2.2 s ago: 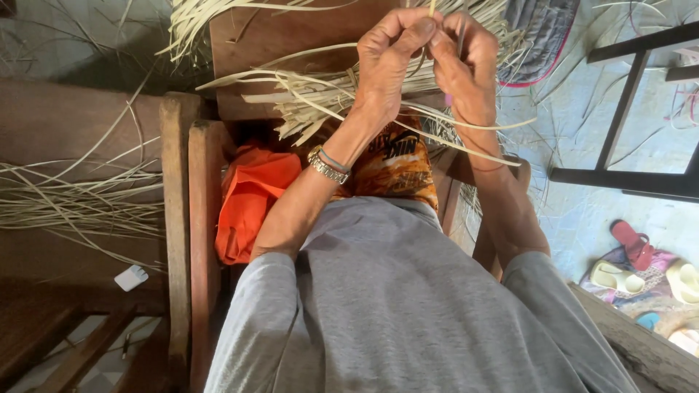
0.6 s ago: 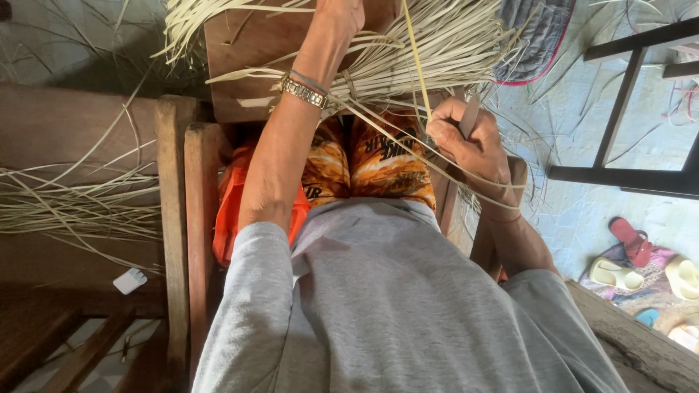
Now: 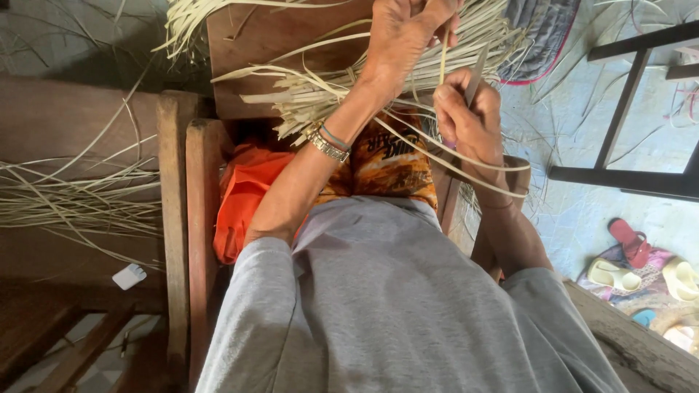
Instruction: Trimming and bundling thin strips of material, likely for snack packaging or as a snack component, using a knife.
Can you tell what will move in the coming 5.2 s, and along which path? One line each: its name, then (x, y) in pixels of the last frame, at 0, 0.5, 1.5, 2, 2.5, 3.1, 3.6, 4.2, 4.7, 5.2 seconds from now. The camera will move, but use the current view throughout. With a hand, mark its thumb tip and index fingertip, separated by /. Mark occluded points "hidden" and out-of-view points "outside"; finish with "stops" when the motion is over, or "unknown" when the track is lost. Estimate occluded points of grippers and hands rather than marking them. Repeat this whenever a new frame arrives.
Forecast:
knife with purple handle: (467, 100) (474, 51) (513, 59) (484, 72) (478, 84) (463, 75) (438, 120) (451, 119) (420, 183) (298, 182)
single thin pale strip: (443, 57) (463, 43) (451, 54) (462, 32) (452, 41) (447, 49) (428, 65) (250, 116) (280, 189) (286, 166)
left hand: outside/(458, 6) (451, 45)/(461, 54) (398, 78)/(404, 92) (451, 44)/(462, 39) (442, 49)/(451, 43) (434, 57)/(447, 57) (418, 12)/(407, 43) (232, 101)/(246, 123) (271, 211)/(267, 216) (276, 203)/(276, 201)
right hand: (439, 88)/(441, 103) (470, 41)/(474, 68) (498, 7)/(504, 55) (462, 35)/(466, 38) (471, 42)/(459, 67) (453, 48)/(451, 88) (420, 109)/(441, 140) (452, 94)/(443, 101) (404, 138)/(404, 151) (291, 194)/(295, 181)

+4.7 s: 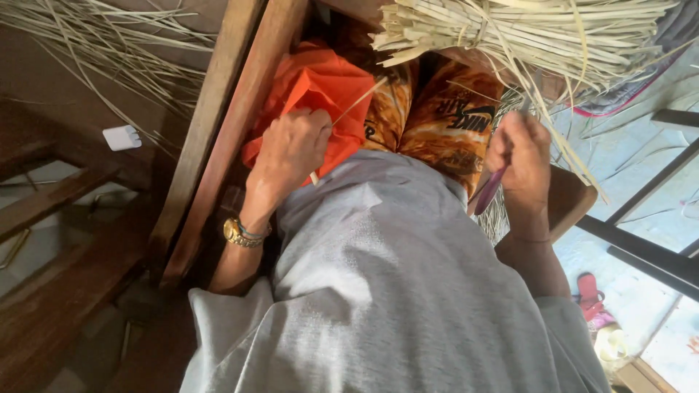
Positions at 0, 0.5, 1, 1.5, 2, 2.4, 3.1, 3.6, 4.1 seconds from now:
knife with purple handle: (499, 169) (360, 114) (401, 170) (433, 130) (384, 150) (373, 148) (435, 117) (453, 115) (450, 115)
orange cloth bag: (317, 104) (311, 93) (311, 112) (322, 116) (378, 116) stops
single thin pale strip: (347, 111) (357, 90) hidden hidden hidden hidden hidden hidden hidden
left hand: (328, 131)/(320, 136) (329, 127)/(328, 124) (316, 141)/(315, 139) (301, 166)/(295, 185) (263, 6)/outside outside outside outside outside
right hand: (508, 114)/(501, 128) (347, 124)/(357, 111) (356, 178)/(394, 186) (408, 112)/(406, 111) (358, 151)/(365, 160) (352, 146)/(351, 148) (412, 117)/(411, 128) (434, 111)/(424, 122) (442, 109)/(418, 122)

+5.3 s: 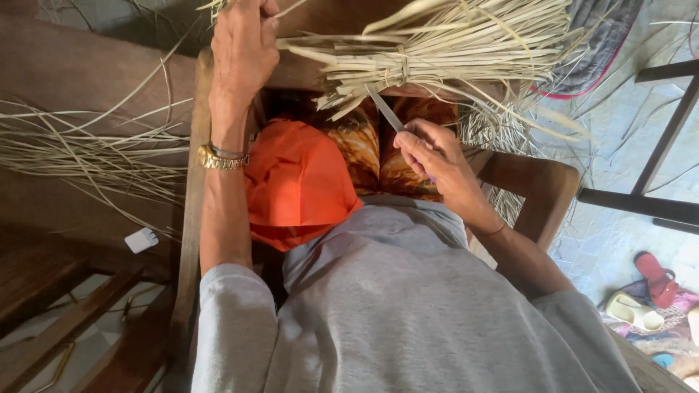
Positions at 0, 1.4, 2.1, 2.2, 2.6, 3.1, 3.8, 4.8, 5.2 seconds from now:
knife with purple handle: (404, 135) (453, 101) (457, 119) (458, 127) (538, 105) (462, 97) (558, 105) (589, 98) (549, 84)
small bunch of long pale strips: (291, 9) (427, 46) (504, 83) (507, 91) (475, 119) (520, 86) (486, 128) (518, 58) (531, 72)
left hand: (267, 26)/(269, 23) (387, 93)/(390, 88) (448, 128)/(436, 151) (450, 136)/(431, 159) (402, 120)/(393, 146) (441, 108)/(434, 129) (414, 128)/(410, 151) (293, 8)/(306, 9) (531, 95)/(493, 106)
right hand: (398, 136)/(397, 150) (440, 106)/(441, 113) (460, 124)/(448, 129) (463, 131)/(461, 145) (529, 110)/(527, 137) (465, 107)/(463, 114) (552, 115)/(536, 142) (613, 89)/(574, 117) (549, 90)/(536, 124)

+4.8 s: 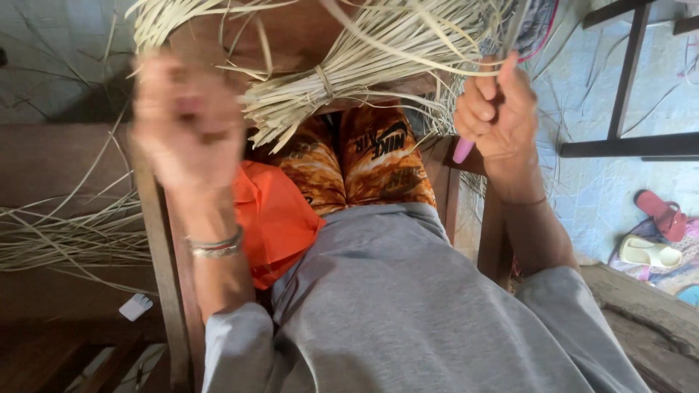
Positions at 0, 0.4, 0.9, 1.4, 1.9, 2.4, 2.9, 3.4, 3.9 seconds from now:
knife with purple handle: (497, 76) (451, 75) (472, 95) (572, 85) (454, 75) (476, 97) (480, 90) (488, 98) (486, 107)
small bunch of long pale strips: (421, 55) (428, 69) (430, 111) (436, 79) (435, 69) (438, 100) (409, 92) (385, 111) (345, 109)
left hand: (170, 77)/(185, 73) (429, 93)/(403, 110) (402, 117)/(397, 134) (292, 98)/(297, 108) (432, 93)/(423, 89) (400, 101)/(392, 115) (342, 91)/(336, 114) (262, 117)/(276, 129) (179, 103)/(189, 122)
right hand: (516, 63)/(488, 97) (450, 82)/(454, 114) (480, 102)/(471, 130) (605, 51)/(569, 93) (449, 73)/(455, 104) (483, 95)/(472, 128) (487, 81)/(477, 114) (500, 91)/(487, 130) (501, 100)/(486, 141)

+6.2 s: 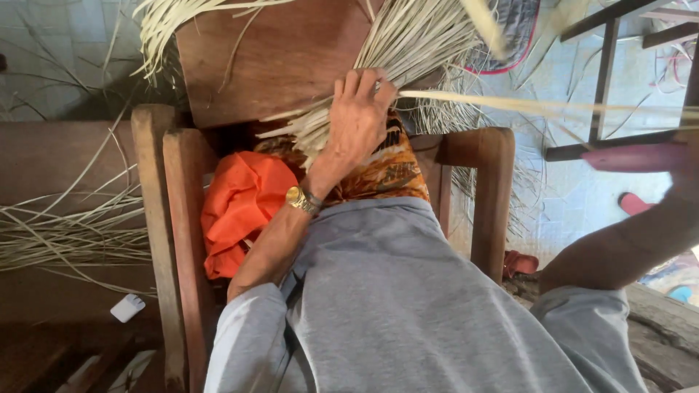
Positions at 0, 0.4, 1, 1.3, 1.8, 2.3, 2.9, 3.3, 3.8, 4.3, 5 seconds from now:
knife with purple handle: hidden hidden (565, 56) (457, 114) (416, 101) (426, 146) (464, 118) (423, 124) (433, 135) (462, 118) (419, 135)
tied bundle of pale strips: (377, 68) (375, 67) (343, 24) (337, 36) stops
small bunch of long pale strips: (535, 106) (542, 83) (383, 79) (448, 49) (430, 90) (436, 134) (422, 139) (420, 115) (421, 150) (415, 128) (413, 119)
left hand: (372, 102)/(387, 99) (362, 83)/(366, 82) (323, 49)/(337, 40) (391, 65)/(402, 60) (401, 116)/(402, 120) (422, 154)/(406, 175) (374, 154)/(371, 163) (416, 130)/(405, 148) (406, 150)/(402, 169) (344, 141)/(344, 157) (391, 132)/(398, 143)

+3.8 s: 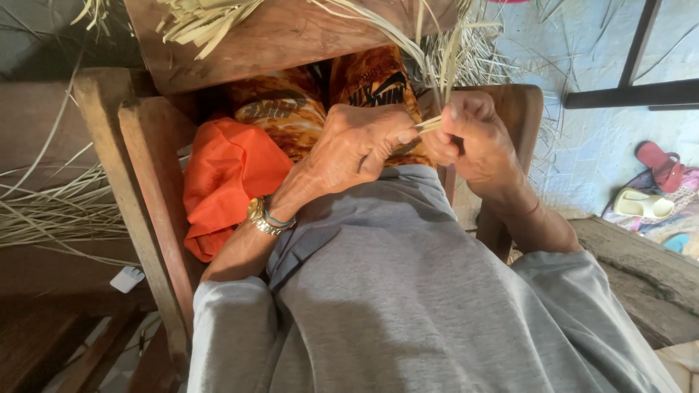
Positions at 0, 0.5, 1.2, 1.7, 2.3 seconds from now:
knife with purple handle: (448, 100) (488, 79) (429, 98) (419, 110) (519, 81)
small bunch of long pale strips: (433, 122) (425, 94) (424, 79) (438, 98) (439, 116)
left hand: (414, 128)/(408, 149) (336, 111)/(336, 131) (395, 96)/(404, 110) (411, 123)/(406, 137) (358, 139)/(350, 161)
right hand: (444, 106)/(447, 139) (501, 74)/(484, 112) (426, 93)/(437, 120) (412, 117)/(421, 130) (525, 85)/(511, 114)

